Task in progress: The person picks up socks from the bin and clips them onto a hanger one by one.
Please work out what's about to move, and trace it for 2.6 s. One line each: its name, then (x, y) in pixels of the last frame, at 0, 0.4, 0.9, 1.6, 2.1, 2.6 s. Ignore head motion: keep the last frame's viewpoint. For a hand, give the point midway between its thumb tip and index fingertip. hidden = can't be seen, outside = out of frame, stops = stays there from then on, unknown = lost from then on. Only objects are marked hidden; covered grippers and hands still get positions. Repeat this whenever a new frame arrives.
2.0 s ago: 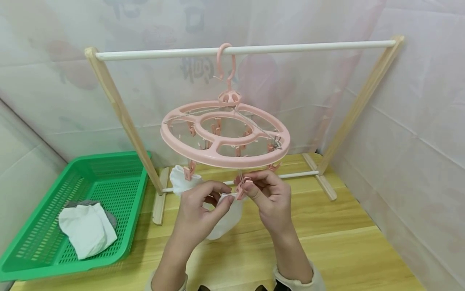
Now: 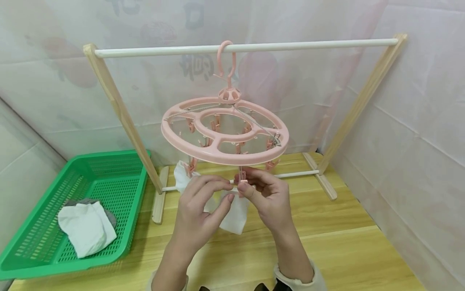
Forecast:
white ankle sock: (233, 213) (241, 211) (241, 210) (237, 203) stops
left hand: (239, 194) (238, 185) (238, 164) (235, 163) (227, 163) (224, 164)
right hand: (247, 179) (247, 177) (246, 178) (257, 172) (296, 153) (287, 138)

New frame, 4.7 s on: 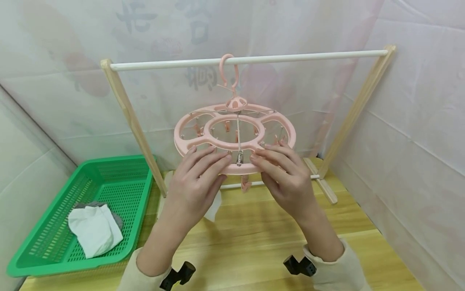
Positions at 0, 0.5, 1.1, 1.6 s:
right hand: (262, 163) (275, 177) (243, 179) (241, 183)

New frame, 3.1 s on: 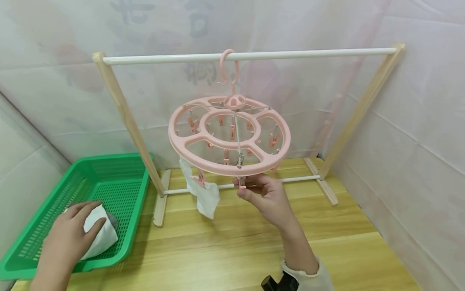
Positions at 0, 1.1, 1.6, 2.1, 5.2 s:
left hand: (106, 214) (88, 220) stops

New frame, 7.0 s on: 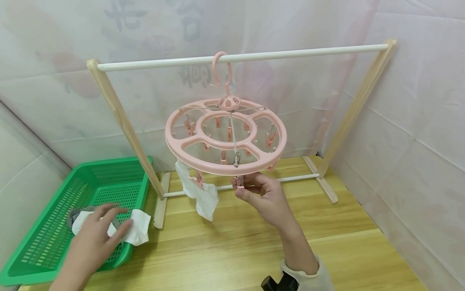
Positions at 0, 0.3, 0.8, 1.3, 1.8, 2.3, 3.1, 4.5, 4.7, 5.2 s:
white ankle sock: (133, 226) (138, 226) (138, 226) (140, 225) (144, 221) (182, 227) (214, 213) (235, 209) (235, 205) (238, 211)
left hand: (138, 221) (152, 234) (145, 235) (149, 225) (153, 210) (178, 203) (224, 201) (243, 200) stops
right hand: (243, 187) (243, 188) (243, 188) (243, 188) (243, 189) (243, 187) (243, 186) (256, 176) stops

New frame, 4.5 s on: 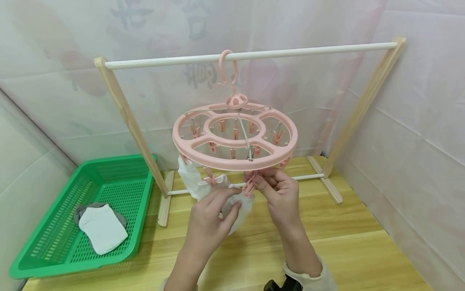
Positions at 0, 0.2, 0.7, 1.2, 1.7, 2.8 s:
left hand: (248, 199) (249, 200) (251, 200) (251, 199) (249, 200) (240, 171)
right hand: (260, 175) (260, 176) (262, 177) (257, 177) (254, 180) (247, 187)

